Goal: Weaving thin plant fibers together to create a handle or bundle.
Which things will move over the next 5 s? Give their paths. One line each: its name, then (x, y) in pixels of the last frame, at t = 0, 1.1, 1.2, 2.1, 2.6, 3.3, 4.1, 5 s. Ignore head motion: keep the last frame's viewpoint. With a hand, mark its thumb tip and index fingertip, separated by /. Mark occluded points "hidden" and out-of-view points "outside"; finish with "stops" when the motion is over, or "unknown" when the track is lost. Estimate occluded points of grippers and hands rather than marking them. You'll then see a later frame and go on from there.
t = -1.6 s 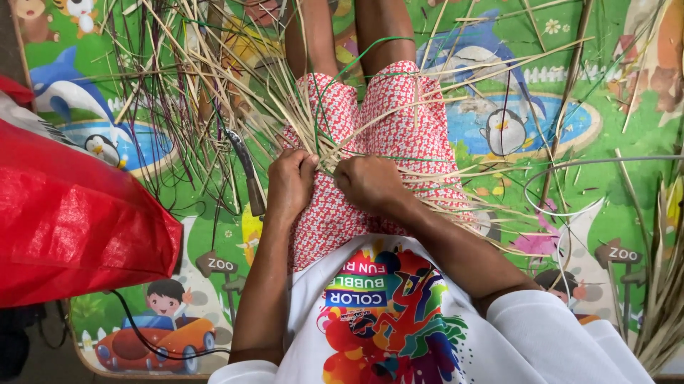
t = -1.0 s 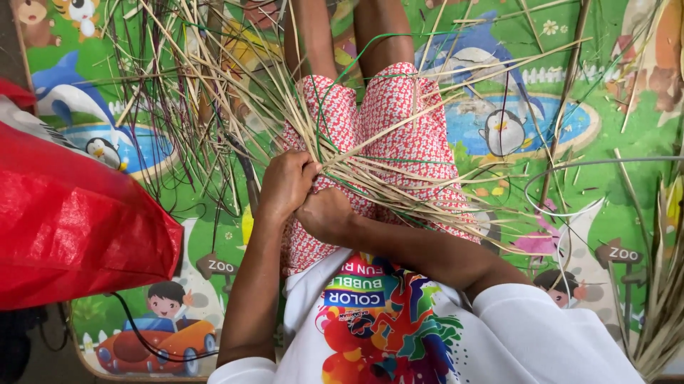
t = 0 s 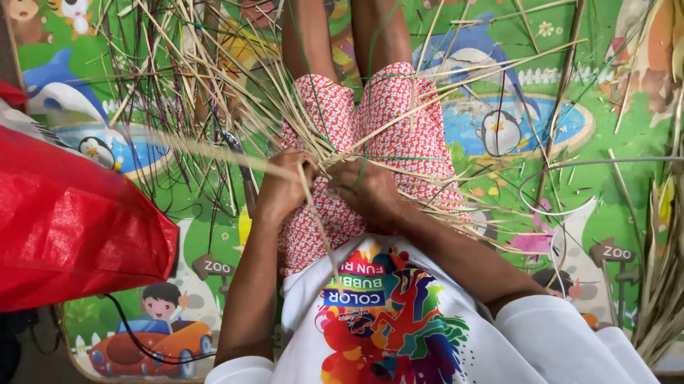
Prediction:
left hand: (308, 169)/(315, 167) (317, 165)/(319, 167) (318, 164)/(318, 165) (315, 171)/(317, 171) (315, 171)/(315, 170) (318, 165)/(312, 164) (327, 169)/(327, 170) (319, 166)/(313, 168)
right hand: (334, 185)/(333, 187) (333, 168)/(335, 166) (330, 174)/(335, 175) (323, 144)/(323, 143) (308, 147)/(312, 143) (337, 180)/(340, 178) (320, 155)/(329, 165) (321, 163)/(317, 160)

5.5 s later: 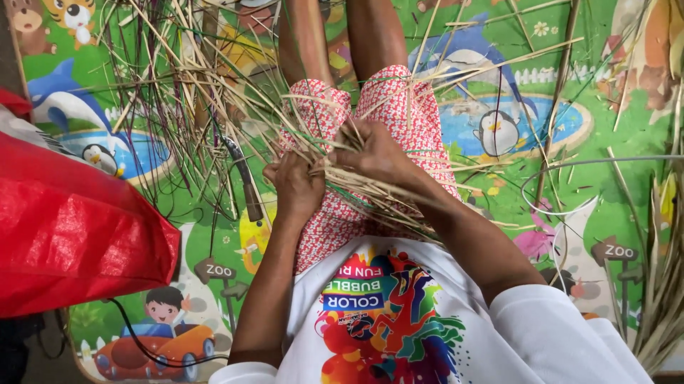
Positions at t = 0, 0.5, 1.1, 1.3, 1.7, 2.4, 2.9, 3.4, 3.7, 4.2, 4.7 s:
right hand: (331, 163)/(337, 153) (329, 158)/(344, 164) (328, 157)/(337, 154) (329, 161)/(342, 153) (329, 157)/(338, 157) (326, 162)/(331, 153) (327, 157)/(329, 153) (334, 174)/(334, 158) (460, 90)/(471, 59) (337, 230)/(341, 163) (338, 186)/(344, 176)

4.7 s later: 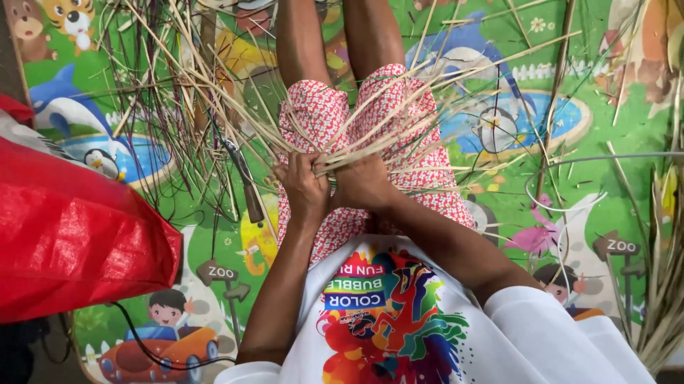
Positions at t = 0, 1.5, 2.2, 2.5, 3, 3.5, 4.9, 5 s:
woven bundle of tan and green fibers: (325, 164) (321, 151) (327, 148) (327, 148) (325, 148) (324, 152) stops
left hand: (323, 157)/(318, 157) (334, 159)/(312, 131) (309, 164)/(294, 155) (302, 160)/(289, 167) (346, 189)/(346, 170) (313, 159)/(307, 156) (318, 166)/(306, 150) (329, 168)/(325, 158)
right hand: (337, 185)/(344, 175) (327, 168)/(332, 163) (327, 170)/(328, 165) (321, 159)/(329, 163) (315, 164)/(322, 165) (322, 175)/(315, 168) (321, 175)/(321, 167) (317, 171)/(314, 165)

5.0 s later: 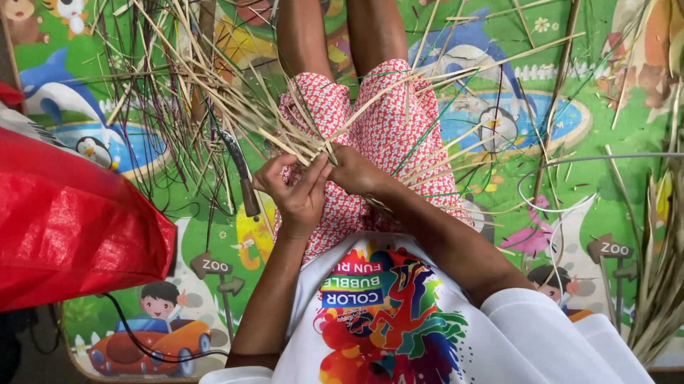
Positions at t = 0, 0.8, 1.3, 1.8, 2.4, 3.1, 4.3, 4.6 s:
woven bundle of tan and green fibers: (322, 153) (321, 156) (322, 156) (339, 145) (335, 157) (310, 134) (338, 173) (330, 164)
left hand: (330, 166)/(327, 155) (324, 157)/(323, 149) (324, 157)/(312, 151) (307, 175)/(250, 162) (343, 138)/(315, 101) (277, 92)/(273, 96) (173, 40)/(170, 36) (201, 86)/(123, 83)
right hand: (317, 169)/(315, 162) (330, 179)/(335, 160) (338, 172)/(337, 157) (350, 159)/(354, 148) (360, 153)/(355, 142) (458, 255)/(479, 170) (338, 188)/(343, 183) (323, 177)/(335, 179)

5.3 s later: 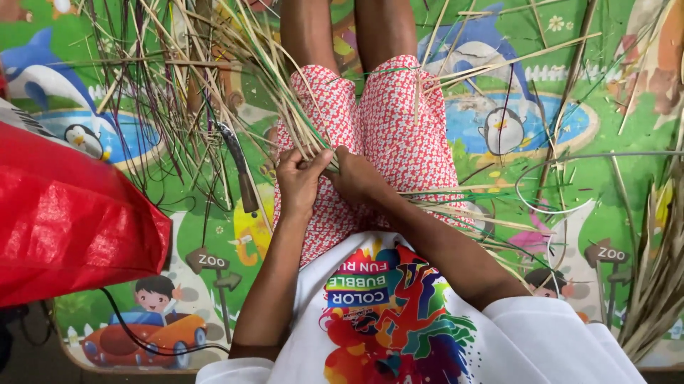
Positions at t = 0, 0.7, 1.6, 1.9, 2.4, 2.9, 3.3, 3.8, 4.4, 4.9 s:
woven bundle of tan and green fibers: (326, 160) (326, 159) (327, 159) (327, 164) (324, 162) (327, 159) (332, 161) (336, 158) stops
thin green fiber strand: (393, 68) (393, 68) (393, 68) (393, 68) (393, 68) (393, 68) (393, 68) (393, 68) (331, 101) (381, 24)
left hand: (334, 154)/(324, 150) (307, 140)/(310, 143) (301, 158)/(290, 155) (299, 158)/(301, 159) (298, 163)/(301, 161) (309, 160)/(298, 162) (336, 153)/(332, 134) (338, 157)/(333, 144) (326, 122)/(334, 98) (76, 7)/(93, 6)
right hand: (326, 172)/(337, 164) (328, 171)/(338, 166) (317, 175)/(334, 165) (313, 200)/(333, 161) (322, 184)/(335, 159) (326, 173)/(335, 161) (325, 179)/(335, 165) (330, 184)/(346, 145) (334, 102)/(338, 107) (487, 31)/(485, 39)

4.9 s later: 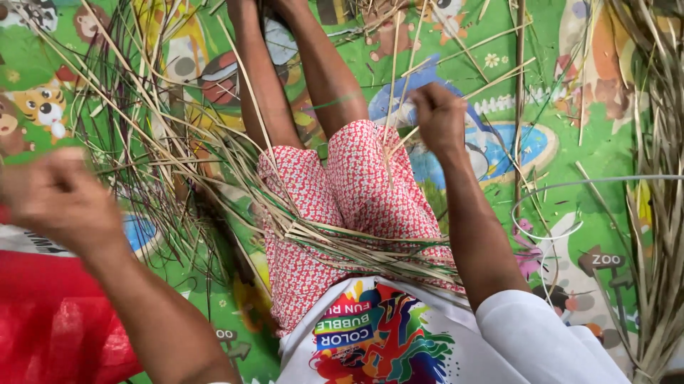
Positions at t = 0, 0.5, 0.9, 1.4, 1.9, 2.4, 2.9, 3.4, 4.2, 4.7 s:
thin tan fiber strip: (392, 83) (392, 83) (392, 83) (407, 64) (370, 57) (324, 157) (335, 148) (318, 152) (168, 172) hidden
flat pale tan fiber strip: (470, 48) (470, 48) (470, 48) (470, 48) (395, 53) (400, 88) (400, 88) (400, 88) (400, 89) (373, 86)
left hand: (61, 159)/(75, 154) (181, 153)/(129, 135) (217, 151)/(195, 135) (234, 168)/(218, 152) (272, 168)/(266, 151) (307, 176)/(314, 160) (276, 178)/(273, 179) (288, 175)/(259, 145) (143, 171)/(154, 171) (247, 183)/(246, 184)
right hand: (412, 92)/(411, 99) (382, 121)/(377, 125) (458, 80)/(458, 76) (393, 114)/(394, 118) (380, 83)/(378, 78) (344, 166)/(343, 174) (386, 138)/(386, 135) (368, 131)/(367, 144) (387, 91)/(376, 103) (351, 111)/(341, 110)

